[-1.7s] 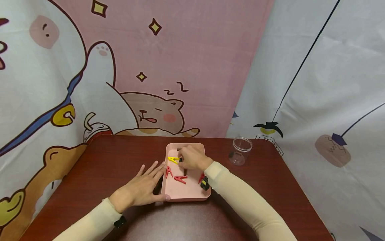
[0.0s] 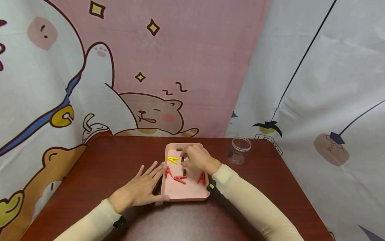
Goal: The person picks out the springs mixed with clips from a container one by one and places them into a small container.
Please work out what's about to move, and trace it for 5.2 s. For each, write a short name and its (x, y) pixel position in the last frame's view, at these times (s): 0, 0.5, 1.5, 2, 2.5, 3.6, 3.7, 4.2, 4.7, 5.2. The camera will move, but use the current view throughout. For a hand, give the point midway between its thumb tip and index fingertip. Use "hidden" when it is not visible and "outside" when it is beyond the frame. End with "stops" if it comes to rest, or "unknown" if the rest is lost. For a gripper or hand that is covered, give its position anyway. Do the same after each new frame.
small dark green spring: (183, 159) (185, 159) (193, 158) (202, 156) (209, 152) (230, 144) (232, 143) (241, 139) stops
right hand: (185, 160) (187, 160) (196, 159) (204, 158) (213, 154) (234, 145) (236, 145) (245, 141) stops

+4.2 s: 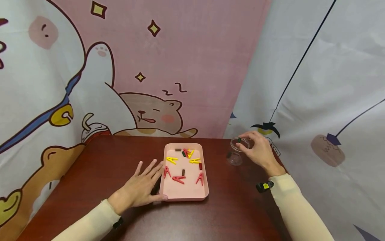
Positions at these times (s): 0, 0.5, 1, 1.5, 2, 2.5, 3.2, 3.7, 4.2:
right hand: (243, 142) (246, 142) (246, 143) (245, 141) (245, 140) (242, 140) (216, 147) (196, 161) (188, 167)

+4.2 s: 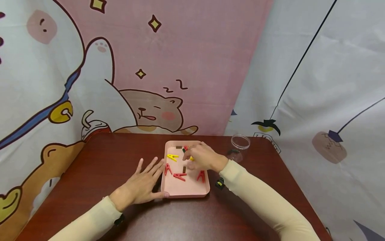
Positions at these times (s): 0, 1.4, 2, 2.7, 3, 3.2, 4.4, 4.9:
small brown spring: (184, 169) (184, 169) (186, 167) (188, 163) (192, 162) (195, 160) (212, 150) (222, 145)
right hand: (189, 164) (185, 171) (188, 170) (191, 166) (195, 165) (198, 164) (216, 152) (226, 147)

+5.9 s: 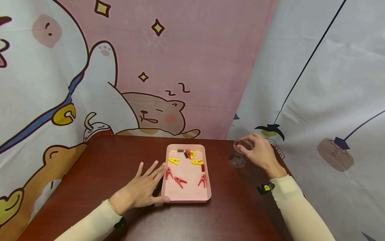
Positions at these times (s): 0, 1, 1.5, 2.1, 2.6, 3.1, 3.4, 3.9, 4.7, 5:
right hand: (245, 145) (248, 144) (248, 142) (245, 142) (236, 144) (223, 151) (215, 155) (207, 162) (206, 170) (205, 170)

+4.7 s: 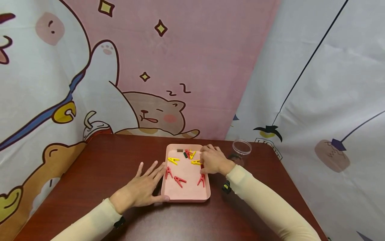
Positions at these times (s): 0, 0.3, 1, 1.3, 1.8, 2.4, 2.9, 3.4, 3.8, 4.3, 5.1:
small red spring: (202, 167) (202, 166) (202, 166) (202, 166) (201, 164) (201, 163) (202, 162) (203, 161) (207, 159) (216, 154) (231, 145)
right hand: (206, 170) (205, 170) (205, 171) (205, 171) (204, 168) (204, 166) (205, 165) (206, 162) (210, 161) (219, 156) (235, 146)

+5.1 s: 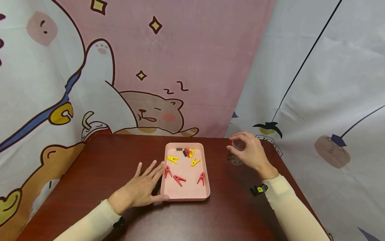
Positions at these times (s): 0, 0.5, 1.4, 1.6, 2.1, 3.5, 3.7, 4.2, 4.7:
small red spring: (230, 143) (239, 139) (242, 142) (242, 158) (242, 158) hidden hidden hidden hidden
right hand: (234, 144) (243, 142) (246, 143) (246, 141) (246, 140) (226, 143) (220, 145) (206, 148) (195, 152)

